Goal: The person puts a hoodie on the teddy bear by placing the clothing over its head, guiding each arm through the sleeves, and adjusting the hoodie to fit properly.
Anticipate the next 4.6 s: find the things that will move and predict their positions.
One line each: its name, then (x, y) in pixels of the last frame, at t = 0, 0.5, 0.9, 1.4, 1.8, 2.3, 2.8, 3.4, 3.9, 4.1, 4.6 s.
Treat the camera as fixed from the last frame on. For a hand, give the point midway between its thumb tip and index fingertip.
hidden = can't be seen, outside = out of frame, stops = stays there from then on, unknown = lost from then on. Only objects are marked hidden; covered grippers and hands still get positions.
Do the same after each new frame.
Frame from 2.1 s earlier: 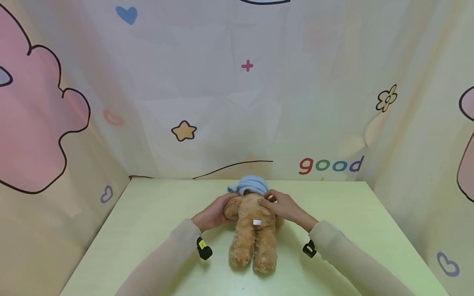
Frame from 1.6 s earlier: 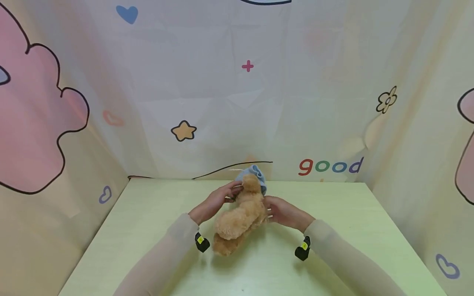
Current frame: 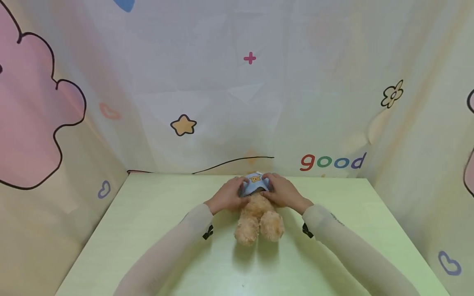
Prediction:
light blue toy hoodie: (255, 183) (256, 182) (255, 184) (255, 186) (256, 186) (257, 188) (258, 185) (259, 187) (255, 190) (254, 190) (257, 193)
right hand: (262, 184) (261, 179) (261, 181) (261, 184) (263, 184) (263, 186) (264, 185) (263, 186) (265, 187) (262, 189) (267, 195)

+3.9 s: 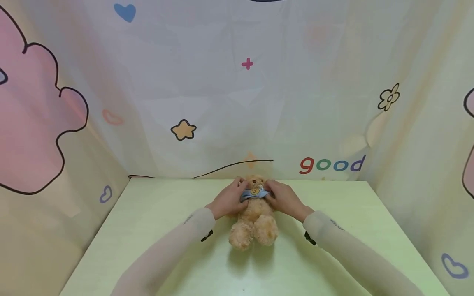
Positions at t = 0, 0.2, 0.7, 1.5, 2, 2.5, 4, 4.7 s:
left hand: (252, 190) (251, 192) (249, 197) (247, 211) (245, 205) (238, 197) (247, 193) (248, 197)
right hand: (265, 190) (261, 193) (266, 199) (268, 207) (271, 203) (266, 200) (264, 193) (266, 199)

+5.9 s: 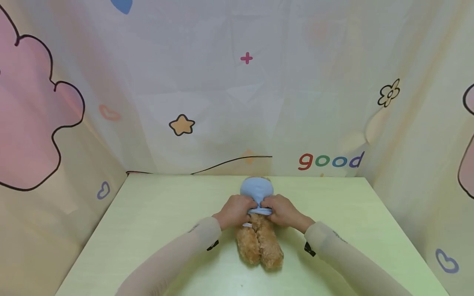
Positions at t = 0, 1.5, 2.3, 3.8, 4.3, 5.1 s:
tan teddy bear: (258, 222) (259, 226) (265, 224) (252, 212) (254, 212) (251, 209)
left hand: (249, 208) (252, 189) (251, 187) (243, 202) (249, 203) (246, 205)
right hand: (268, 208) (263, 186) (267, 186) (264, 206) (261, 209) (262, 206)

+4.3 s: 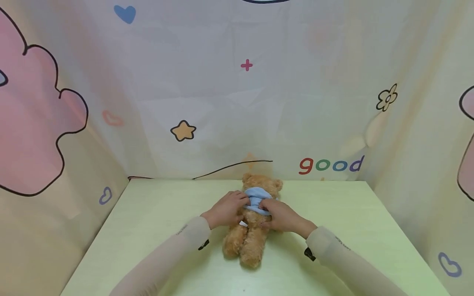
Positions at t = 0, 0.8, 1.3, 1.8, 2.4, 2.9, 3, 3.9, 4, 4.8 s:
tan teddy bear: (255, 217) (252, 214) (252, 211) (250, 209) (252, 208) (261, 213) (260, 214) (252, 219) (251, 218) (257, 219)
left hand: (250, 207) (247, 209) (234, 204) (243, 199) (251, 196) (249, 206) (248, 207) (237, 212) (236, 211) (243, 211)
right hand: (262, 214) (263, 210) (264, 203) (261, 195) (265, 195) (274, 197) (274, 198) (269, 207) (269, 206) (270, 210)

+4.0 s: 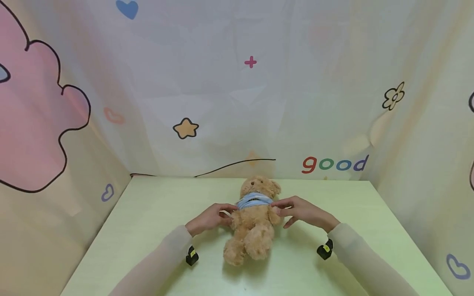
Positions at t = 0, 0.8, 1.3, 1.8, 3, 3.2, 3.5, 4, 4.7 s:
tan teddy bear: (253, 217) (259, 218) (260, 225) (256, 219) (254, 207) (255, 208) (255, 209) (251, 208) (247, 205)
left hand: (239, 210) (245, 210) (247, 217) (243, 216) (240, 208) (240, 208) (240, 207) (240, 213) (228, 201)
right hand: (272, 205) (273, 209) (273, 216) (274, 214) (273, 207) (274, 205) (275, 207) (270, 211) (278, 195)

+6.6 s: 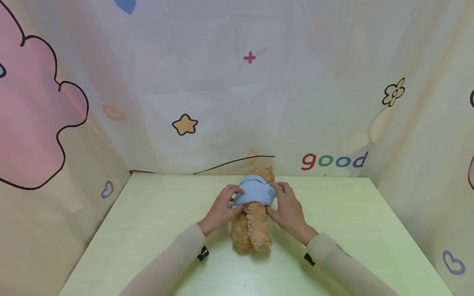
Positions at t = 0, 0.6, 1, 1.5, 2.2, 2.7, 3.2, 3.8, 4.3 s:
light blue toy hoodie: (254, 192) (255, 195) (258, 198) (256, 195) (257, 188) (256, 199) (254, 197) (260, 198) (260, 200)
left hand: (247, 197) (246, 203) (248, 196) (242, 197) (245, 192) (250, 196) (241, 194) (267, 203) unknown
right hand: (268, 194) (266, 206) (269, 208) (267, 199) (269, 188) (271, 189) (270, 191) (283, 193) (281, 200)

